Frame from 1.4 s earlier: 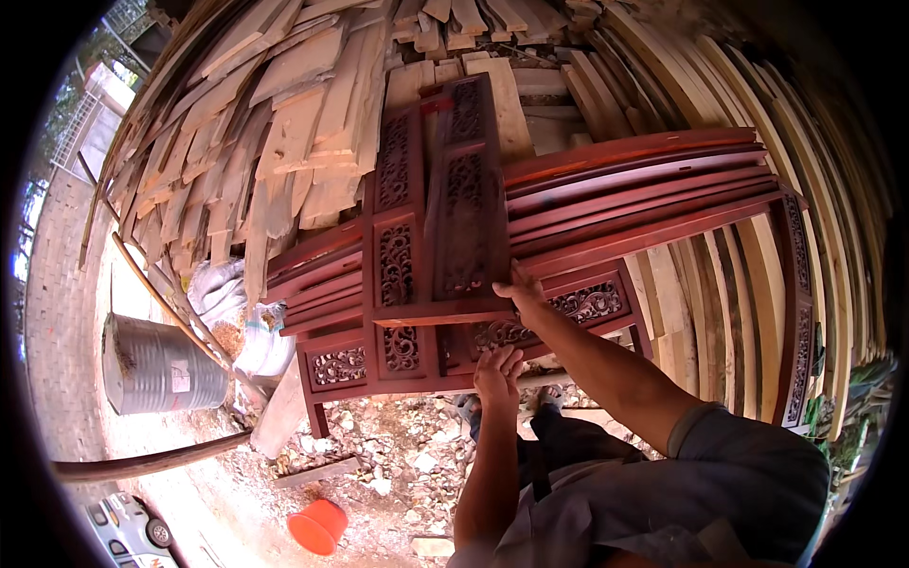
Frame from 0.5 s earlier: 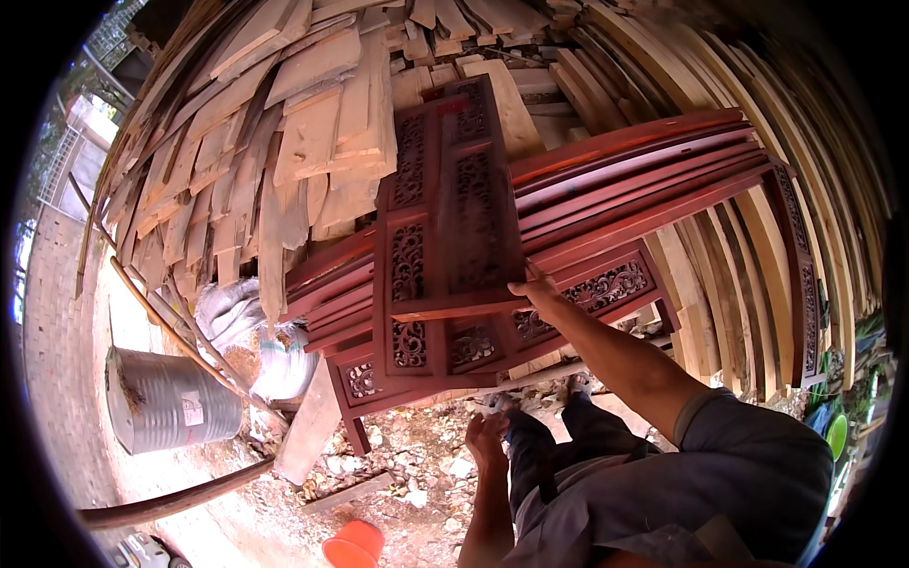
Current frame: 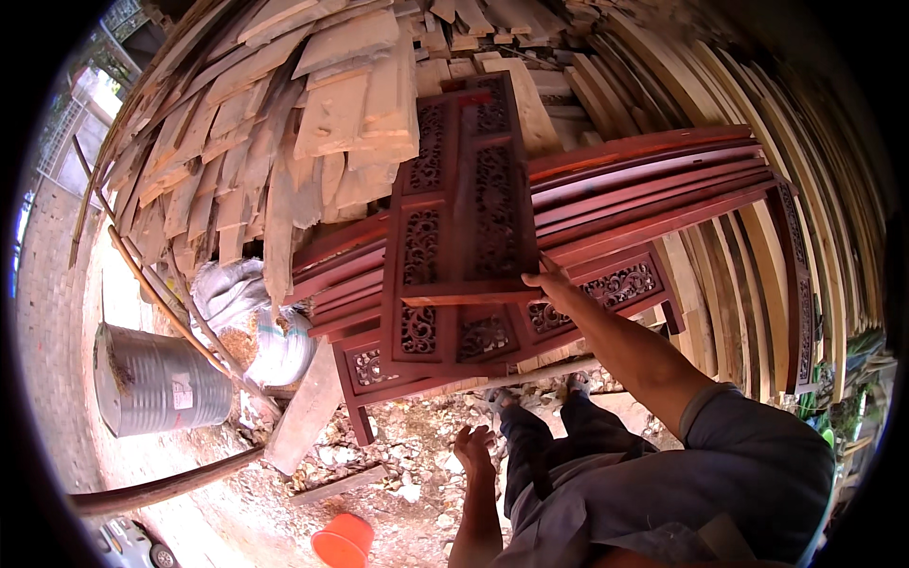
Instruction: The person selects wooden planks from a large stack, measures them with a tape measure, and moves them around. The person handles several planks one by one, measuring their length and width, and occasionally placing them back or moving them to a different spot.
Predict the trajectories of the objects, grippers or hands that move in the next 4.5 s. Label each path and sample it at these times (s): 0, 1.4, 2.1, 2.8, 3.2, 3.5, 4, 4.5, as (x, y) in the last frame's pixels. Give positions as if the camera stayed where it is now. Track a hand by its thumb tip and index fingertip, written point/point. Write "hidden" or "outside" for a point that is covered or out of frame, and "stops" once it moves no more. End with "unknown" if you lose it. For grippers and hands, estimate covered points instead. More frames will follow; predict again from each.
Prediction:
carved red wooden panel: (494, 182) (541, 214) (541, 214) hidden hidden hidden hidden hidden
carved red wooden panel: (795, 281) (795, 281) (795, 281) (795, 281) (788, 290) (798, 305) (778, 288) (771, 287)
left hand: (483, 430)/(471, 426) (540, 470)/(534, 467) (610, 455)/(597, 455) (779, 392)/(793, 381) (778, 357)/(791, 343) (780, 393)/(788, 375) (793, 331)/(790, 311) (793, 307)/(788, 287)
right hand: (524, 278)/(534, 252) (660, 514)/(658, 506) (642, 523)/(642, 514) (638, 548)/(631, 548) (697, 533)/(694, 531) (747, 509)/(744, 507) (745, 512)/(736, 510) (765, 488)/(757, 488)

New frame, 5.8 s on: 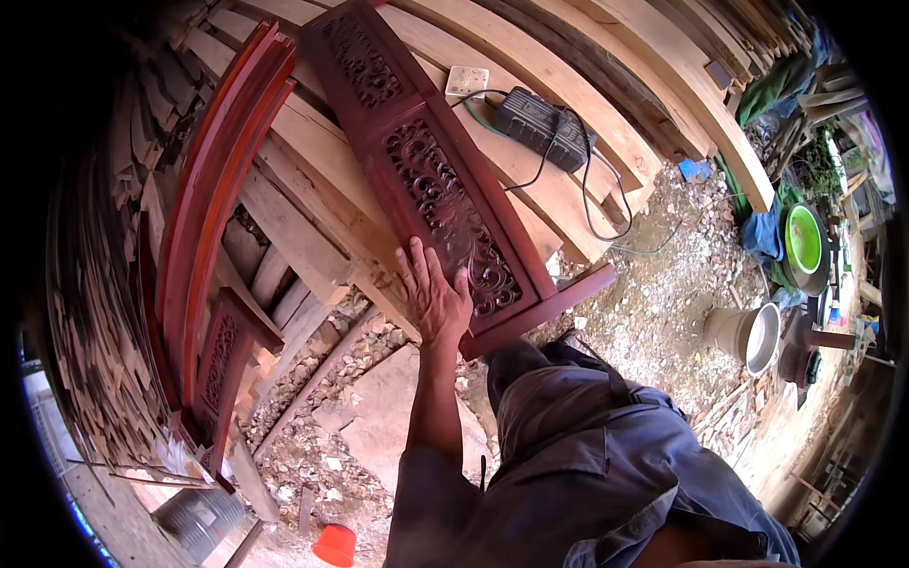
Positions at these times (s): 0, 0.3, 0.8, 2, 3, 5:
carved red wooden panel: (415, 159) (413, 155) (422, 137) (407, 157) (390, 133) (390, 133)
left hand: (464, 278)/(427, 256) (466, 285)/(433, 262) (474, 304)/(431, 294) (463, 336)/(459, 325) (578, 334)/(574, 343) (713, 209)/(704, 210)
right hand: (658, 396)/(655, 391) (652, 391)/(655, 381) (643, 400)/(638, 397) (645, 385)/(641, 383) (660, 425)/(659, 417) (770, 223)/(765, 219)

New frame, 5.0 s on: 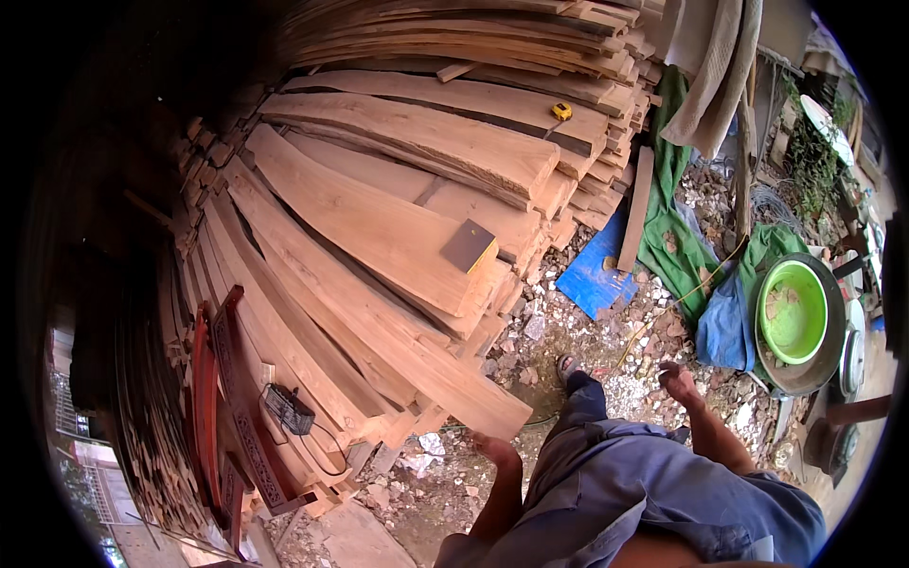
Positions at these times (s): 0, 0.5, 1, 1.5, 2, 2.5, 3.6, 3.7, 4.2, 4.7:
yellow tape measure: (561, 111) (561, 111) (561, 111) (559, 111) (485, 250) (441, 411) (479, 395) (479, 395) (491, 377) (514, 321)
left hand: (473, 431)/(483, 425) (478, 431)/(497, 428) (466, 487)/(480, 479) (480, 486)/(496, 502) (467, 450)/(470, 454) (464, 411)/(462, 404) (496, 414)/(478, 404) (496, 414)/(478, 405) (460, 431)/(438, 425) (450, 422)/(442, 425)
right hand: (663, 380)/(661, 371) (623, 291)/(618, 280) (593, 160)/(586, 146) (573, 123)/(564, 114) (508, 259)/(502, 258) (464, 423)/(451, 407) (485, 382)/(488, 399) (486, 383)/(489, 401) (507, 383)/(503, 374) (531, 326)/(524, 327)

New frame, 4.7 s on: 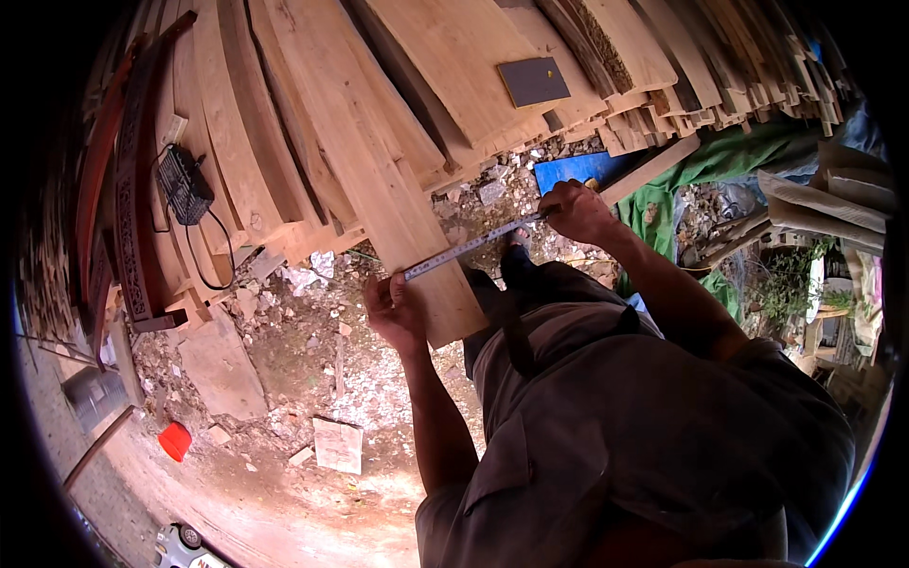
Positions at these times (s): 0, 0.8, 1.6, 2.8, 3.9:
yellow tape measure: (564, 206) (526, 282) (466, 210) (656, 261) (631, 233)
long narrow pale plank: (348, 135) (332, 63) (301, 49) (287, 13) (287, 13)
dark notebook with yellow edge: (533, 81) (533, 81) (533, 81) (525, 74) (352, 181)
left hand: (398, 275)/(381, 272) (434, 283)/(439, 284) (363, 207)/(366, 207) (506, 106)/(497, 97) (318, 222)/(298, 218)
right hand: (554, 215)/(543, 208) (506, 267)/(499, 272) (450, 187)/(444, 195) (644, 247)/(639, 253) (616, 225)/(614, 229)

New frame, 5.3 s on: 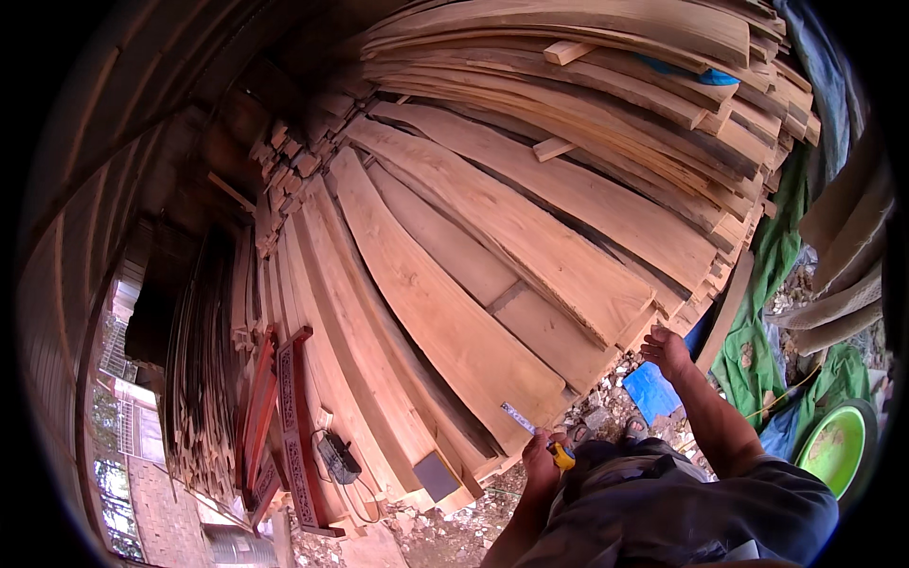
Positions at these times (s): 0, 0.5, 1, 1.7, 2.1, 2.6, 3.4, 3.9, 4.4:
yellow tape measure: (561, 456) (537, 453) (595, 381) (581, 402) (575, 459) (560, 474) (532, 500) (514, 502) (525, 500)
wide plank with bark edge: (518, 227) (508, 218) (500, 224) (493, 248) (488, 274) (478, 271) (451, 298) (447, 311) (444, 319)
left hand: (536, 431)/(550, 433) (534, 430)/(540, 438) (581, 356)/(589, 357) (561, 379)/(574, 392) (562, 439)/(571, 446) (571, 459)/(564, 453) (512, 483)/(522, 470) (490, 487)/(506, 489) (502, 489)/(522, 484)
right hand: (654, 328)/(647, 331) (649, 292)/(651, 293) (643, 303)/(646, 294) (613, 342)/(623, 329) (615, 401)/(626, 388) (608, 410)/(604, 402) (531, 482)/(558, 434) (553, 438)/(550, 446) (574, 432)/(573, 430)

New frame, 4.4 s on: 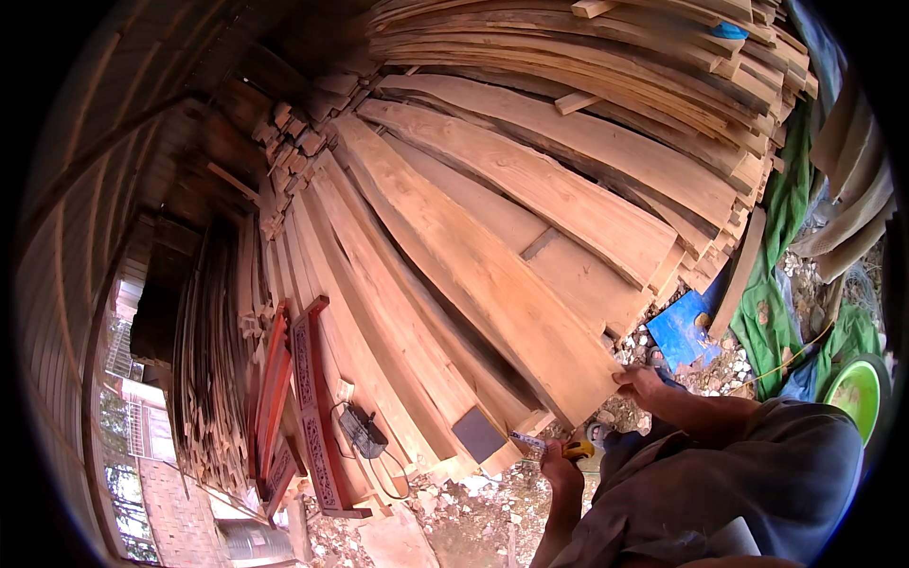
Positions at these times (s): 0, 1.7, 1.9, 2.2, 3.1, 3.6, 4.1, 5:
yellow tape measure: (577, 449) (687, 468) (757, 518) (733, 533) (678, 498) (633, 438) (636, 445) (627, 430)
wide plank with bark edge: (476, 270) (493, 264) stops
left hand: (552, 438)/(572, 432) (599, 419)/(609, 420) (546, 362)/(557, 363) (533, 329)/(546, 329) (522, 299)/(529, 302) (521, 291)/(531, 297) (506, 293)/(508, 291) (570, 409)/(573, 409)
right hand: (619, 376)/(617, 375) (681, 467)/(679, 467) (751, 502)/(751, 501) (731, 519)/(731, 522) (686, 491)/(681, 495) (633, 429)/(630, 431) (640, 434)/(634, 440) (624, 412)/(625, 418)

